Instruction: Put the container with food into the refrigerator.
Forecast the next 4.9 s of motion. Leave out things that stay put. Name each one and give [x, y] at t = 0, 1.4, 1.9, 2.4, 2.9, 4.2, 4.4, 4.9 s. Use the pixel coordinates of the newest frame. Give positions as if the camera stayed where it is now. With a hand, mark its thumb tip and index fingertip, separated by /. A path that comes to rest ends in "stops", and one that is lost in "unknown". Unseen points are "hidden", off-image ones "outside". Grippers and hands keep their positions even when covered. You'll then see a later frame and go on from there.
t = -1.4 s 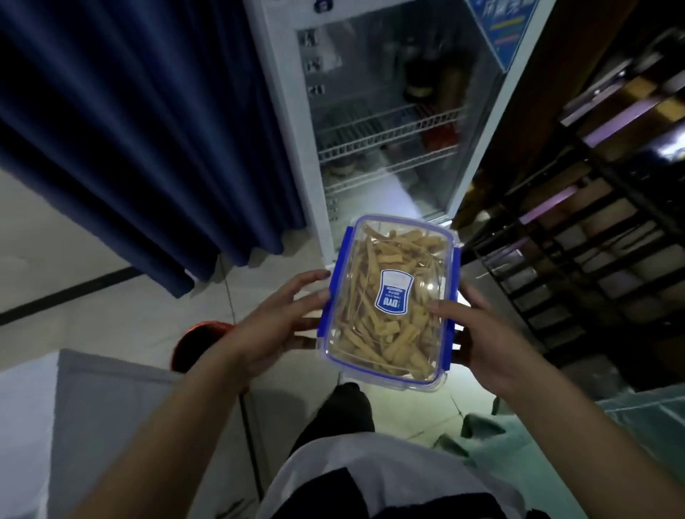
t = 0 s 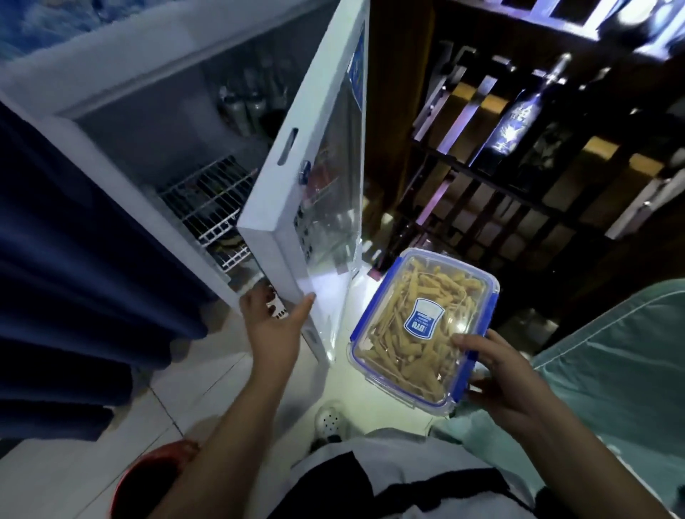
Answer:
blue-clipped container of yellow food strips: [424, 329] [489, 402] [277, 288] [251, 204] [271, 160] [256, 131] stops
glass refrigerator door: [321, 203] [458, 164] stops
left hand: [307, 294]/[281, 280] [414, 390]/[417, 354] [259, 324]/[258, 288] [247, 248]/[239, 236] [270, 199]/[257, 199] [277, 195]/[254, 156] [282, 199]/[258, 160] [288, 196]/[260, 169]
right hand: [447, 343]/[447, 322] [502, 406]/[502, 374] [321, 292]/[320, 271] [280, 232]/[284, 192] [303, 195]/[287, 161] [293, 183]/[280, 154] stops

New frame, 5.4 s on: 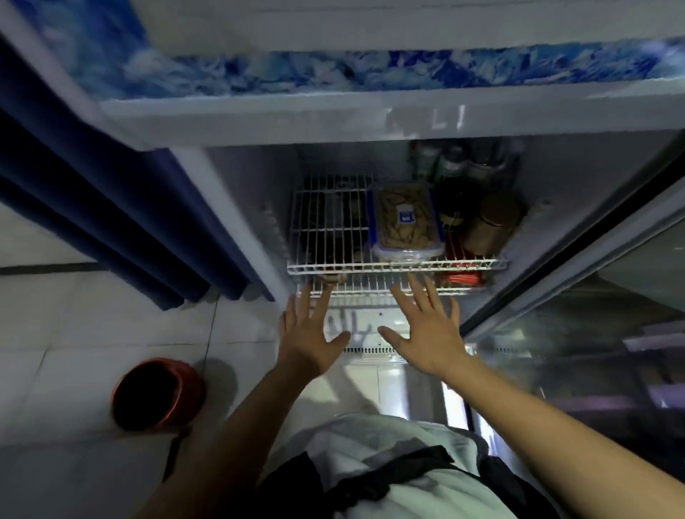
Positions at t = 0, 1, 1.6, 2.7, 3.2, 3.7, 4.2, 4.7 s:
blue-clipped container of pale food cubes: hidden hidden hidden hidden outside outside [185, 489] [276, 365]
left hand: [347, 332]/[325, 285] outside unknown
right hand: [378, 327]/[391, 282] outside unknown

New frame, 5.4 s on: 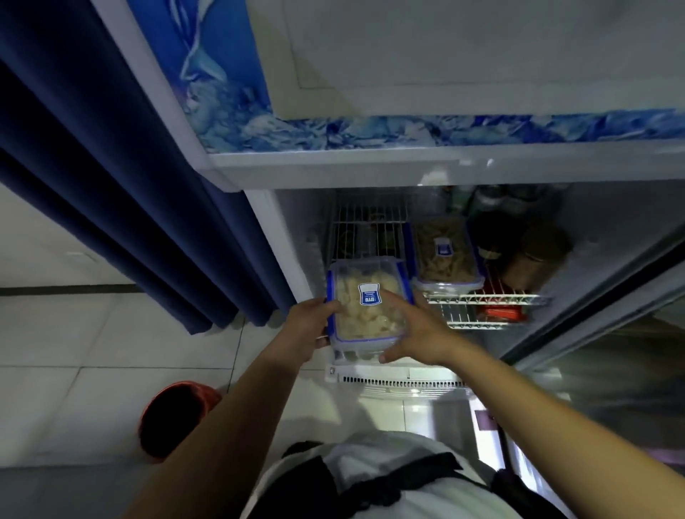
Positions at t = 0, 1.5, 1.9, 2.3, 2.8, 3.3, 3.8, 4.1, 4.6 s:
blue-clipped container of pale food cubes: [369, 302] [372, 250] stops
glass refrigerator door: [621, 375] [621, 375] [621, 375] [621, 375] [621, 375] [621, 375] [621, 375] outside outside
left hand: [343, 309]/[342, 303] [380, 323]/[376, 270] [384, 319]/[378, 275] [375, 322]/[376, 275] [380, 356]/[382, 302] [342, 454]/[355, 386] outside unknown
right hand: [375, 362]/[375, 287] [431, 328]/[444, 283] [432, 323]/[444, 278] [439, 330]/[447, 279] [430, 357]/[452, 310] [388, 492]/[430, 442] unknown

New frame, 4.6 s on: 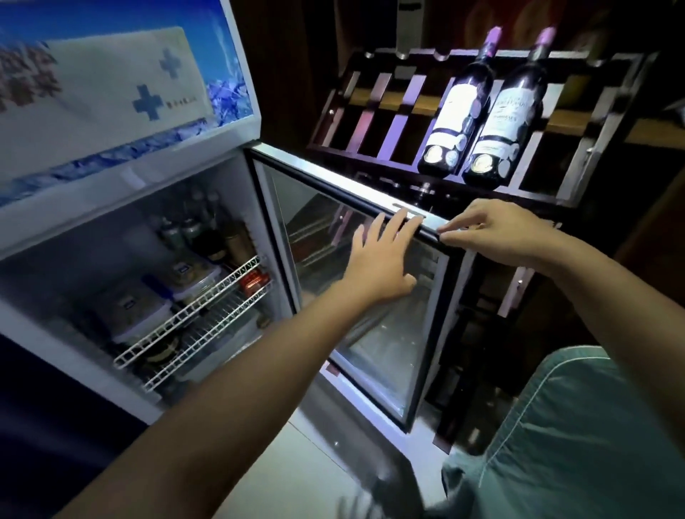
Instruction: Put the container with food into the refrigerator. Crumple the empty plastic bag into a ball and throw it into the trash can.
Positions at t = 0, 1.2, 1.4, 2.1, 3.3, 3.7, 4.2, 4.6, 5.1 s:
glass refrigerator door: [359, 289] [176, 297] [181, 291] [156, 278] hidden hidden hidden hidden hidden
left hand: [410, 277]/[416, 216] [16, 356]/outside [87, 366]/[24, 330] [92, 483]/[33, 469] unknown
right hand: [438, 235]/[433, 234] [81, 334]/[75, 285] [112, 307]/[107, 263] [134, 411]/[122, 387] unknown

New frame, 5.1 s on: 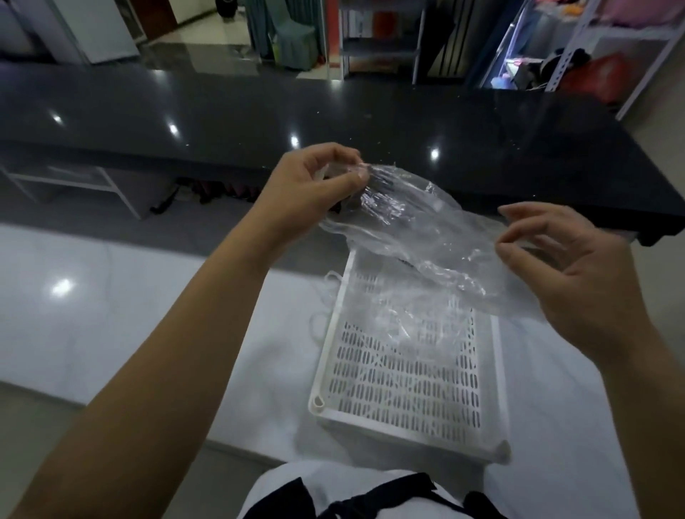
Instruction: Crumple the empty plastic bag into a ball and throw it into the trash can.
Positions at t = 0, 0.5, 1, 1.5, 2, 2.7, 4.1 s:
clear plastic bags: [423, 235] [392, 288] [397, 293] [410, 297] [370, 335] [307, 332] [230, 345]
left hand: [368, 177]/[365, 170] [358, 315]/[353, 281] [402, 325]/[379, 327] [395, 311]/[390, 306] [328, 336]/[339, 325] [249, 347]/[256, 331] [238, 359]/[247, 331]
right hand: [497, 249]/[493, 242] [410, 343]/[407, 325] [419, 277]/[423, 252] [410, 285]/[419, 287] [403, 319]/[393, 321] [375, 323]/[358, 314] [249, 318]/[249, 329]

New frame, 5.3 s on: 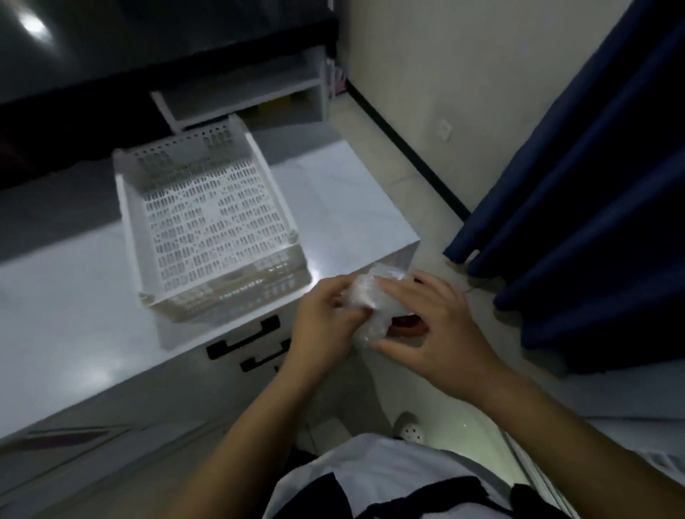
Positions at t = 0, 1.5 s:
clear plastic bags: [375, 300] [488, 272]
left hand: [369, 305]/[375, 280] [488, 274]/[485, 259]
right hand: [369, 340]/[371, 277] [496, 275]/[488, 265]

